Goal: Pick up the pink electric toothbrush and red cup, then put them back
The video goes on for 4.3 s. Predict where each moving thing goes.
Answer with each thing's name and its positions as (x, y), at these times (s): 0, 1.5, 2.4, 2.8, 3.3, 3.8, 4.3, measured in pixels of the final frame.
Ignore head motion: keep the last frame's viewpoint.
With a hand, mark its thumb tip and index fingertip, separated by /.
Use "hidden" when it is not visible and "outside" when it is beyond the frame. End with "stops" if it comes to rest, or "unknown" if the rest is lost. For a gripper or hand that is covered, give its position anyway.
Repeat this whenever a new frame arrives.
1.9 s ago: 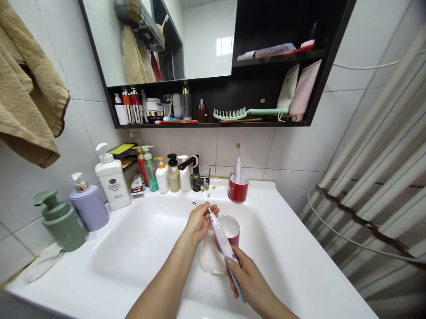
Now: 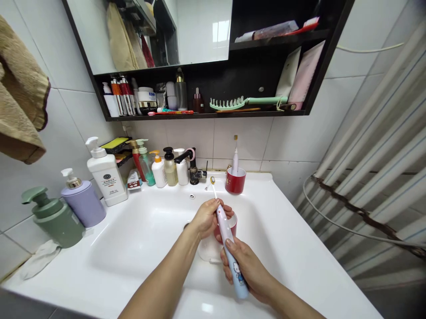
pink electric toothbrush with cartoon print: (230, 249) (269, 171) (264, 172) stops
pink and blue electric toothbrush: (235, 165) (235, 165) (229, 196) (221, 210) (227, 252) (219, 245) (218, 247)
red cup with gold ornament: (228, 226) (267, 192) (263, 187) stops
red cup with gold ornament: (235, 181) (235, 181) (229, 219) (225, 238) (223, 226) stops
white toothbrush head: (214, 186) (271, 145) (266, 144) stops
white toothbrush head: (236, 142) (236, 142) (233, 167) (221, 178) (205, 192) (194, 194) (194, 195)
left hand: (221, 198)/(222, 204) (267, 189)/(271, 189) (227, 219)/(230, 218) (221, 241)/(225, 237) (210, 203)/(214, 205) (202, 204)/(202, 204) (201, 205)/(201, 204)
right hand: (227, 238)/(221, 245) (265, 171)/(263, 174) (226, 194)/(226, 195) (218, 208)/(218, 209) (220, 229)/(216, 243) (209, 236)/(209, 240) (209, 236)/(207, 241)

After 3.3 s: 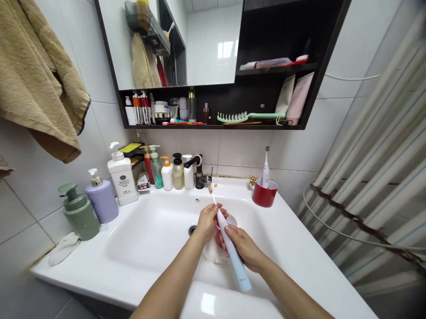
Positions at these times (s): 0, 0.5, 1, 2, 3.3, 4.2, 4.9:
pink and blue electric toothbrush: (232, 249) (224, 242) (224, 244) (223, 247) (243, 231) (236, 247) (234, 249)
white toothbrush head: (212, 194) (202, 196) (202, 196) (201, 198) hidden hidden hidden
left hand: (218, 203)/(221, 205) (209, 205)/(210, 205) (208, 206)/(208, 205) (207, 206)/(208, 205) (229, 188)/(226, 187) (215, 197)/(214, 199) (217, 201)/(216, 203)
right hand: (227, 225)/(223, 238) (217, 232)/(216, 237) (217, 232)/(215, 237) (217, 234)/(214, 238) (241, 222)/(234, 223) (230, 234)/(226, 240) (228, 232)/(226, 239)

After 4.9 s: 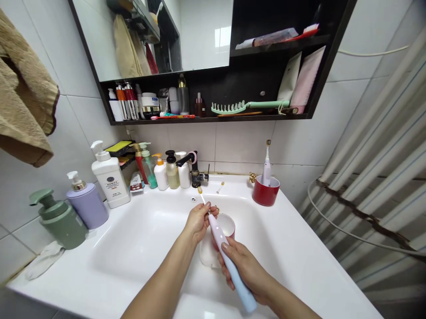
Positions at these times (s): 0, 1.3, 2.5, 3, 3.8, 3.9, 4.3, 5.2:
pink and blue electric toothbrush: (229, 260) (229, 258) (226, 214) (233, 195) (239, 167) stops
red cup with gold ornament: (226, 229) (226, 229) (224, 243) (234, 219) (240, 186) (237, 185) stops
white toothbrush head: (202, 195) (207, 194) (229, 172) (235, 165) (240, 144) stops
left hand: (211, 203)/(210, 206) (216, 203)/(217, 207) (219, 236)/(224, 229) (230, 218)/(234, 218) (239, 186)/(242, 178) (235, 179)/(235, 168) (243, 165)/(220, 139) (231, 196)/(236, 213)
right hand: (222, 240)/(220, 249) (221, 239)/(219, 247) (224, 203)/(222, 205) (231, 193)/(228, 198) (240, 165)/(241, 163) (242, 165)/(244, 159) (248, 163)/(262, 137) (266, 190)/(267, 189)

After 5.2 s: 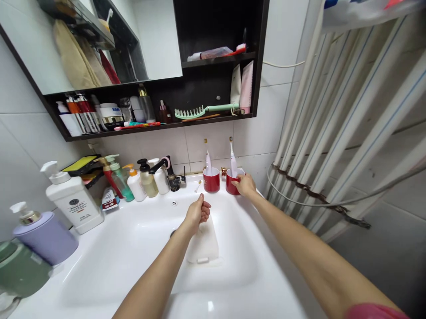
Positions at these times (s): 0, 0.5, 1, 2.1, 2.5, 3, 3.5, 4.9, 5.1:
pink electric toothbrush with cartoon print: (234, 167) (220, 198) (197, 208) (199, 239) (196, 238) (199, 235) (199, 236) (197, 240) (197, 239)
red cup with gold ornament: (234, 183) (221, 220) (202, 228) (198, 220) stops
white toothbrush head: (231, 144) (215, 168) (192, 180) (173, 191) (171, 193) (180, 186) (175, 189) (172, 195) (172, 196)
left hand: (203, 193)/(208, 207) (216, 197)/(212, 189) (197, 200)/(197, 199) (178, 200)/(182, 201) (177, 201)/(179, 202) (180, 200)/(190, 201) (181, 200)/(184, 200) (177, 204)/(177, 203) (177, 204)/(178, 204)
right hand: (233, 182)/(234, 180) (222, 219)/(223, 221) (201, 231)/(204, 231) (191, 232)/(187, 236) (190, 235)/(191, 243) (192, 228)/(191, 239) (193, 229)/(193, 238) (190, 235)/(194, 246) (190, 236)/(195, 246)

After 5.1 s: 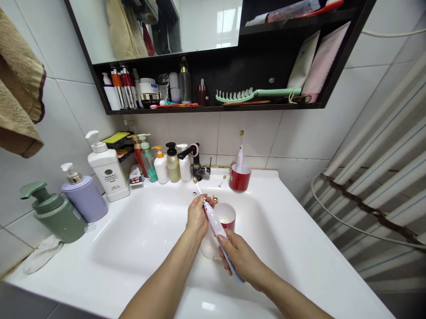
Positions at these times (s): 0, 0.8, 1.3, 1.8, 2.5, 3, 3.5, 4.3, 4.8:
pink electric toothbrush with cartoon print: (220, 237) (222, 242) (236, 224) (242, 219) (220, 245) (223, 242) (223, 238) (227, 241) (225, 242)
white toothbrush head: hidden hidden (217, 177) (211, 184) (199, 198) (198, 184) (202, 181) (207, 182) (209, 179)
left hand: (204, 196)/(205, 195) (202, 196)/(203, 195) (215, 185)/(213, 186) (225, 181)/(224, 183) (201, 189)/(201, 191) (206, 189)/(205, 193) (210, 189)/(212, 195) (215, 193)/(217, 198) (217, 191)/(219, 199)
right hand: (218, 234)/(221, 246) (218, 236)/(221, 247) (233, 217)/(231, 227) (240, 213)/(236, 223) (217, 238)/(219, 250) (219, 235)/(220, 246) (219, 234)/(220, 242) (223, 229)/(219, 239) (222, 231)/(219, 239)

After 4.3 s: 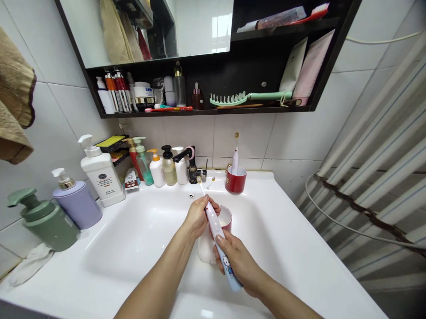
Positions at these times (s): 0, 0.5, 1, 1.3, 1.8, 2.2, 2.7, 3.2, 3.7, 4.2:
pink electric toothbrush with cartoon print: (222, 245) (220, 246) (222, 203) (226, 211) (275, 176) (265, 168) stops
pink and blue electric toothbrush: (235, 163) (235, 163) (235, 163) (235, 163) (235, 163) (235, 163) (234, 185) (221, 208) (227, 248) (217, 238)
red cup with gold ornament: (224, 221) (224, 221) (223, 232) (226, 234) (270, 201) (262, 188) stops
red cup with gold ornament: (235, 180) (235, 180) (235, 180) (235, 180) (235, 180) (235, 180) (236, 205) (227, 239) (223, 225) (223, 225)
white toothbrush head: (236, 139) (236, 139) (236, 139) (236, 139) (236, 139) (236, 139) (238, 157) (222, 175) (203, 191) (192, 190)
white toothbrush head: (201, 185) (204, 183) (229, 159) (230, 174) (282, 146) (270, 141) stops
left hand: (210, 196)/(212, 202) (212, 195)/(214, 202) (217, 229)/(222, 222) (222, 231)/(227, 231) (268, 199)/(272, 202) (255, 182)/(260, 177) (234, 208)/(238, 206) (225, 234)/(228, 228) (210, 201)/(213, 203) (200, 200)/(202, 201)
right hand: (217, 233)/(214, 243) (216, 235)/(213, 243) (220, 195)/(220, 193) (224, 205)/(222, 208) (269, 177)/(265, 181) (262, 169)/(260, 170) (250, 183)/(250, 177) (221, 204)/(220, 204) (218, 228)/(215, 241) (212, 235)/(210, 241)

